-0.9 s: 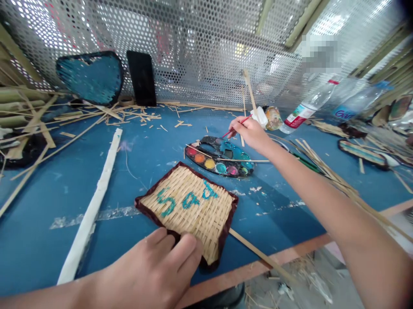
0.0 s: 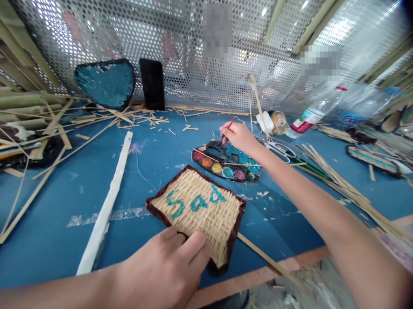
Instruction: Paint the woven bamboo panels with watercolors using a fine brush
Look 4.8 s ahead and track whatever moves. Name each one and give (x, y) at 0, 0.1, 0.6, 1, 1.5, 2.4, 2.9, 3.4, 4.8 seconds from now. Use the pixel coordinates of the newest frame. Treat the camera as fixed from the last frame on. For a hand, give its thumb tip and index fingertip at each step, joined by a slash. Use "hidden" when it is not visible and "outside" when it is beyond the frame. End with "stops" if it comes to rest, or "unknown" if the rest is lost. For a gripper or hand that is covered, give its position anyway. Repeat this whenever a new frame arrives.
woven bamboo fan lettered "Sad": (197, 212) (197, 211) (197, 210) (197, 210) (196, 208) (196, 208) (196, 208) (203, 209) outside
fine red paintbrush: (226, 131) (226, 131) (228, 131) (247, 130) (251, 190) (253, 189) (257, 186) (300, 143) (299, 148)
left hand: (203, 267)/(195, 275) (203, 266)/(196, 274) (203, 264)/(196, 272) (200, 266)/(194, 271) (199, 266)/(198, 264) stops
right hand: (220, 128)/(222, 136) (220, 128)/(222, 136) (221, 128)/(223, 136) (239, 122)/(239, 135) (244, 188)/(243, 198) (245, 190)/(244, 198) (252, 182)/(249, 191) (298, 134)/(286, 142) (306, 135)/(293, 144)

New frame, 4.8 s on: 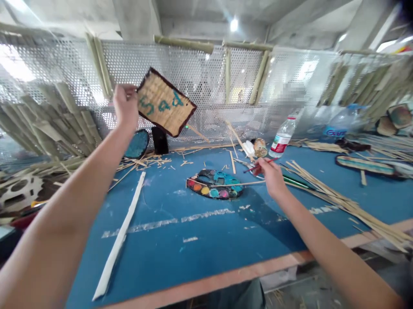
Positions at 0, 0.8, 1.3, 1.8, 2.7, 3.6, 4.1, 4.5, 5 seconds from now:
woven bamboo fan lettered "Sad": (165, 103) (196, 130) (167, 138) (177, 235) (176, 245) stops
fine red paintbrush: (259, 166) (254, 163) (256, 161) (204, 193) (202, 204) (222, 171) (224, 170) (226, 169) (229, 171)
left hand: (135, 93)/(133, 89) (182, 120)/(181, 120) (138, 140)/(141, 136) (151, 210)/(156, 208) (153, 214)/(158, 210) (153, 213)/(159, 210) (153, 213)/(160, 205) stops
right hand: (258, 156)/(256, 163) (253, 160)/(249, 164) (255, 158)/(253, 159) (202, 192)/(199, 195) (199, 202)/(198, 205) (218, 171)/(217, 172) (221, 170)/(220, 172) (223, 168)/(222, 170) (227, 170)/(226, 172)

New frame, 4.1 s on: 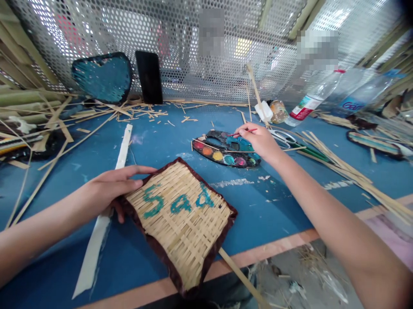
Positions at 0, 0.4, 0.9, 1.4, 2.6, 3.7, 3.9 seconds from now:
fine red paintbrush: (242, 133) (246, 131) (248, 134) (248, 132) (260, 129) (251, 131) (252, 130)
right hand: (239, 131)/(236, 135) (242, 130)/(239, 132) (246, 132)/(243, 136) (245, 131)/(244, 134) (253, 125)/(253, 135) (248, 126)/(246, 133) (246, 126)/(244, 133)

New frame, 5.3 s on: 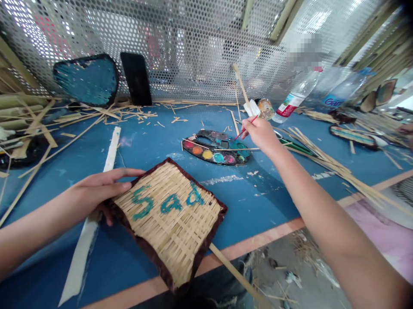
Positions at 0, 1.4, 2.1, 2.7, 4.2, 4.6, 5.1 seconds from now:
woven bamboo fan lettered "Sad": (170, 217) (169, 208) (169, 210) (169, 211) (168, 214) stops
fine red paintbrush: (247, 126) (254, 121) (207, 165) (205, 163) (210, 170) (206, 177) (209, 169)
right hand: (241, 122)/(240, 132) (250, 111)/(248, 123) (204, 162)/(202, 171) (203, 159)/(200, 170) (205, 165)/(206, 178) (202, 173)/(201, 185) (203, 167)/(202, 179)

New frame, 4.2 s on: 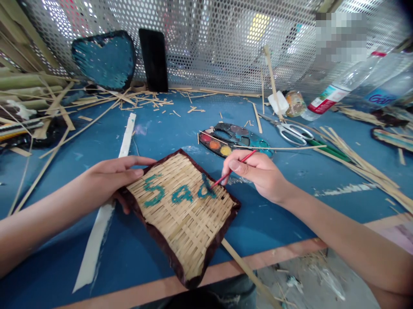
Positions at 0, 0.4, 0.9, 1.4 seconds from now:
fine red paintbrush: (233, 169) (228, 177) (232, 167) (230, 178)
right hand: (229, 163)/(227, 177) (225, 172)/(221, 185) (226, 165)/(222, 177) (224, 175)/(222, 189)

